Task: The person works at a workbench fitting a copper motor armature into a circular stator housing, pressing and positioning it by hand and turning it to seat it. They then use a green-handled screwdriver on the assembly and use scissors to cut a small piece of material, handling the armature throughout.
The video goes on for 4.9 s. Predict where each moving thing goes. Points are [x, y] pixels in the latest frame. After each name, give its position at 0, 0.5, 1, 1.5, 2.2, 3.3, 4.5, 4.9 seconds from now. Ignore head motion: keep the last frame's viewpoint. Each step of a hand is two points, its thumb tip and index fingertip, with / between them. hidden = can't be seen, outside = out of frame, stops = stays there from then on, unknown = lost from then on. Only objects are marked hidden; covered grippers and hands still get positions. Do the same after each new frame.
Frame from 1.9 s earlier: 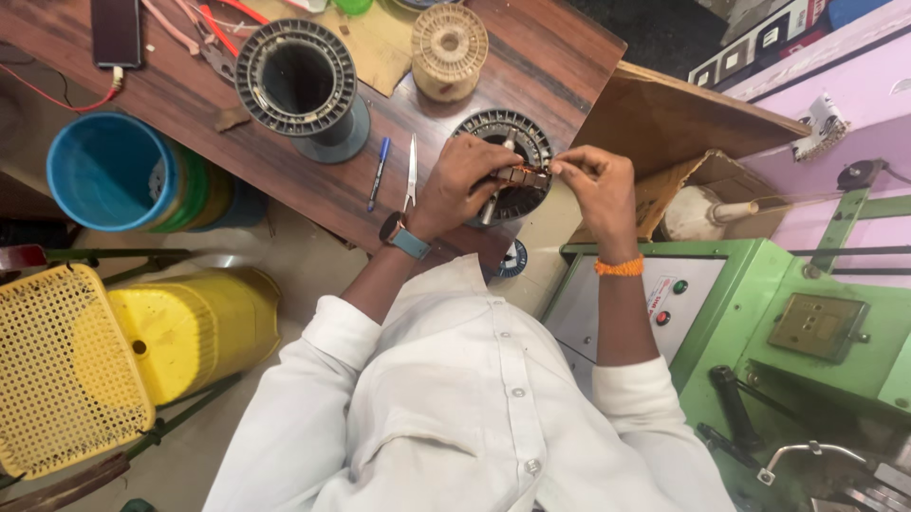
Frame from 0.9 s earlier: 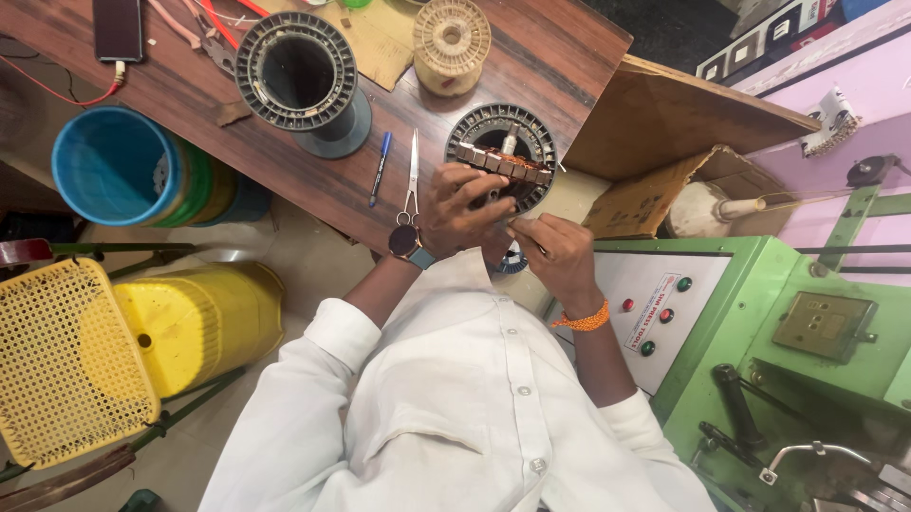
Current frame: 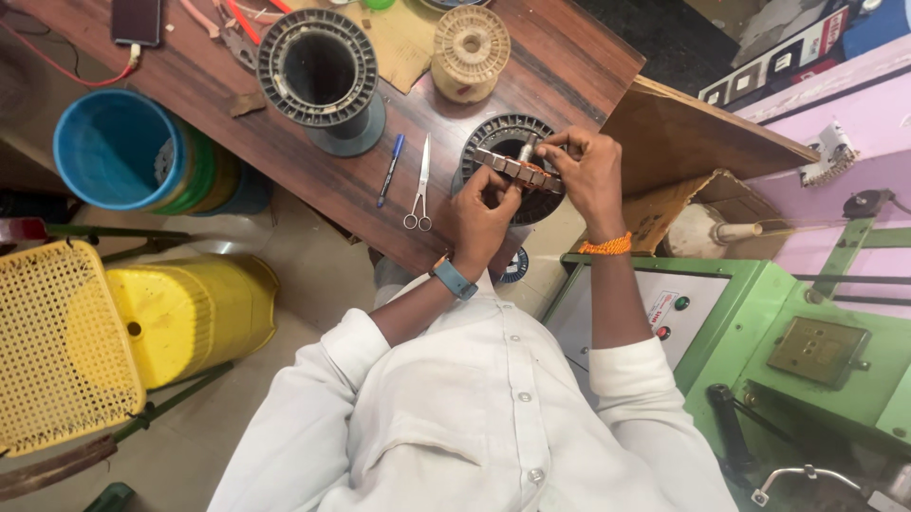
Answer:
left hand: [519, 184]/[506, 191] [518, 197]/[540, 168] [509, 210]/[526, 205] [511, 191]/[501, 193] [523, 212]/[534, 178] [519, 218]/[514, 205] [530, 206]/[537, 174] [525, 205]/[534, 174]
right hand: [541, 143]/[545, 139] [561, 210]/[557, 200] [535, 222]/[532, 203] [534, 177]/[543, 171] [558, 187]/[563, 190] [527, 226]/[531, 222] [549, 207]/[553, 202] [531, 220]/[533, 216]

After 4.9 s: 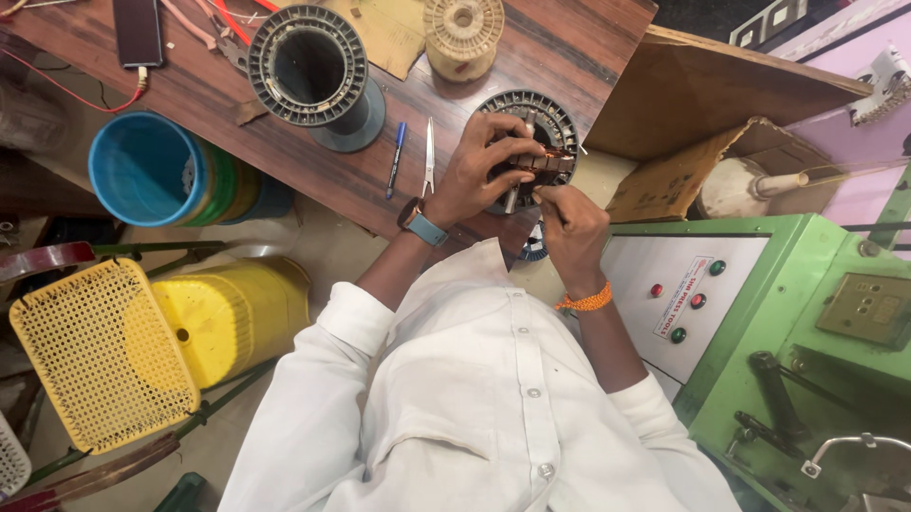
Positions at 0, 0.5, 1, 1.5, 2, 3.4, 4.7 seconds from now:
left hand: [531, 181]/[538, 148] [526, 185]/[520, 179] [536, 180]/[504, 133] [535, 177]/[538, 140] [526, 175]/[534, 143] [544, 182]/[543, 146] [523, 180]/[513, 179]
right hand: [541, 197]/[541, 192] [538, 209]/[543, 204] [538, 139]/[538, 133] [547, 131]/[546, 131] [542, 189]/[543, 186] [557, 138]/[560, 136] [533, 148]/[539, 140]

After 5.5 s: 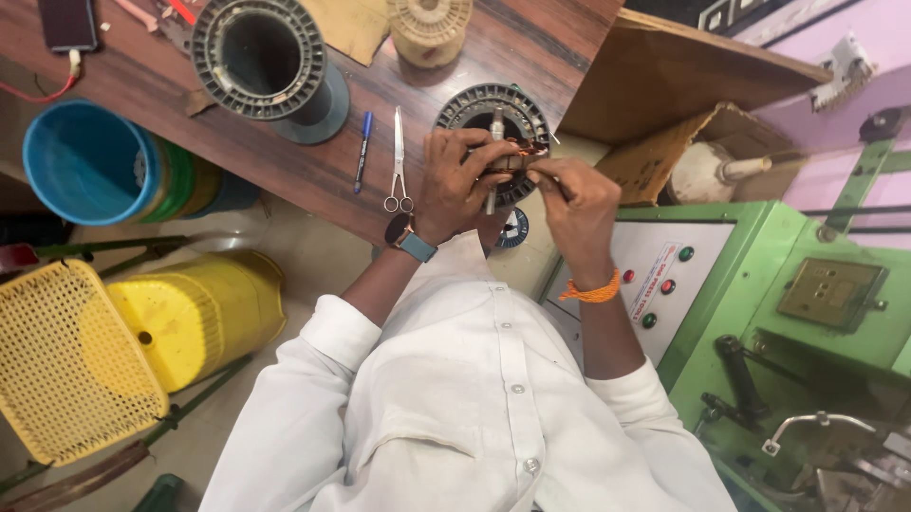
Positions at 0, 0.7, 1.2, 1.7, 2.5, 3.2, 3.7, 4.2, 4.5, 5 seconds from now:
copper-wound motor armature with shaft: [501, 159] [502, 158] [499, 157] [491, 156] [497, 158] [501, 159] [500, 159] [508, 149] [503, 143] [510, 143]
left hand: [507, 176]/[510, 143] [505, 176]/[515, 139] [504, 208]/[514, 183] [500, 175]/[486, 173] [497, 173]/[479, 145] [517, 179]/[514, 141] [501, 167]/[516, 135] [505, 191]/[523, 173] [506, 166]/[492, 166] [501, 156]/[494, 148]
right hand: [537, 173]/[539, 164] [528, 182]/[530, 177] [516, 195]/[514, 197] [504, 150]/[511, 145] [508, 129]/[513, 124] [543, 170]/[548, 165] [511, 186]/[509, 182] [507, 192]/[505, 187] [527, 163]/[539, 158] [540, 113]/[541, 113]

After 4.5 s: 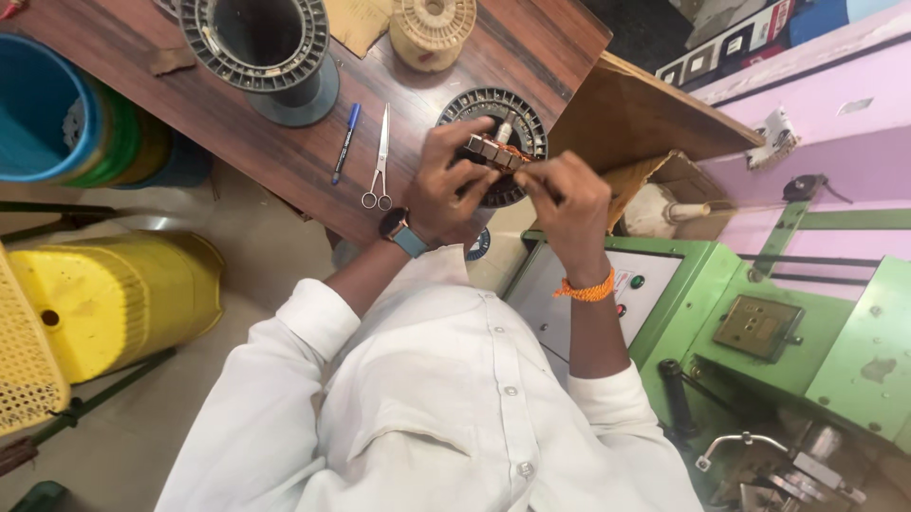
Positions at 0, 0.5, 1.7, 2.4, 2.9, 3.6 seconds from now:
left hand: [495, 176]/[482, 174] [491, 166]/[486, 157] [489, 188]/[500, 184] [495, 177]/[491, 162] [499, 180]/[514, 153] [494, 175]/[515, 151]
right hand: [518, 177]/[530, 173] [531, 131]/[532, 131] [501, 207]/[507, 202] [518, 132]/[519, 130] [524, 198]/[524, 190] [506, 200]/[506, 193]

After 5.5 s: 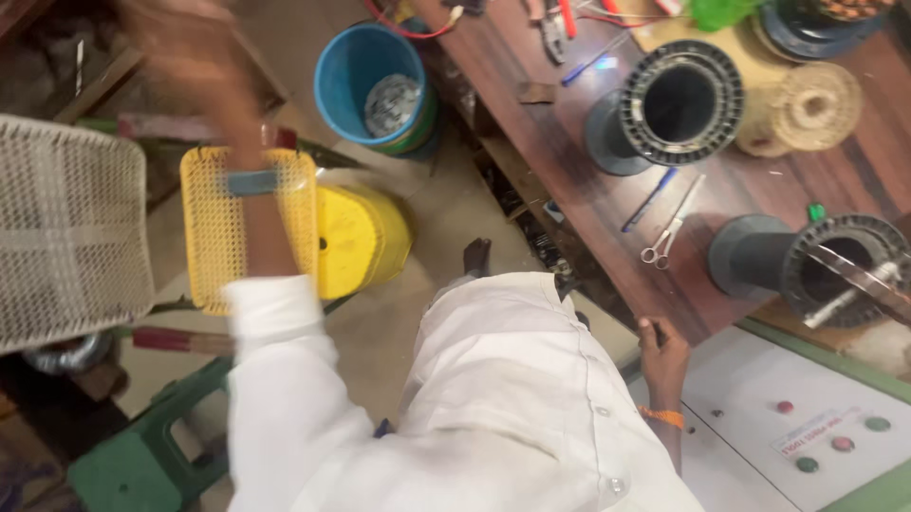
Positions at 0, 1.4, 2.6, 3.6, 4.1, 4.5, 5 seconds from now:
green-handled screwdriver: [816, 215] [816, 215] [816, 215] [825, 380] outside outside [890, 318]
left hand: outside/[217, 0] [430, 64]/[429, 45] [556, 238]/[550, 192] [781, 304]/[853, 285] [841, 268]/outside [848, 294]/[903, 258] [857, 295]/[898, 265]
right hand: [644, 317]/[642, 318] [563, 367]/[555, 380] [827, 356]/[817, 355] [869, 369]/[860, 357] outside outside [908, 306]/[907, 306]

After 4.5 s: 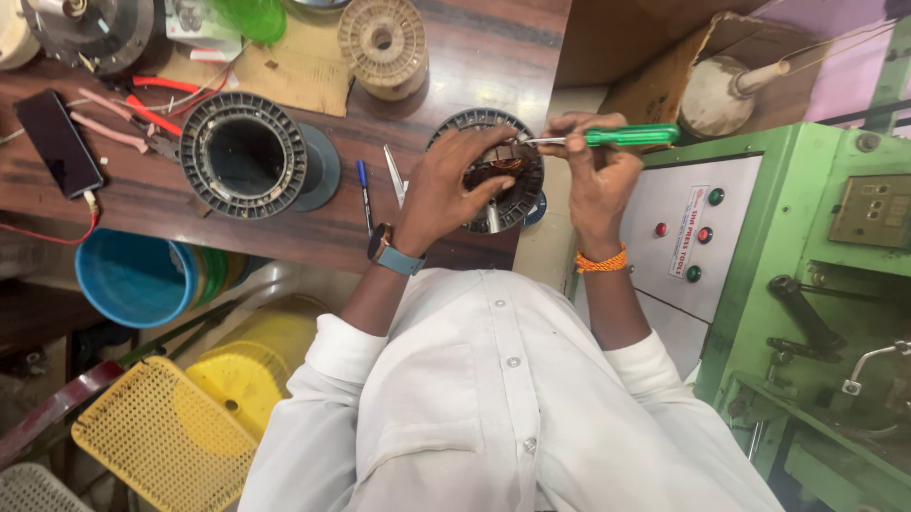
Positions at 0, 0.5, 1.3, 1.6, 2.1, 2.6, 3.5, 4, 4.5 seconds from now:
copper-wound motor armature with shaft: [488, 164] [490, 163] [492, 159] [490, 152] [488, 157] [489, 162] [496, 199] stops
green-handled screwdriver: [602, 137] [590, 147] [559, 161] [560, 185] [539, 147] [570, 170] [588, 245] [585, 253] [591, 221]
left hand: [507, 182]/[506, 127] [511, 179]/[509, 134] [509, 172]/[505, 133] [505, 162]/[500, 126] [505, 168]/[503, 128] [512, 175]/[508, 131] [495, 230]/[519, 196] [522, 246]/[525, 202] [518, 245]/[518, 198]
right hand: [574, 135]/[578, 132] [557, 152]/[570, 143] [529, 153]/[549, 141] [530, 164]/[551, 157] [517, 144]/[524, 135] [538, 164]/[543, 159] [554, 227]/[566, 223] [553, 229]/[564, 228] [557, 221]/[567, 212]

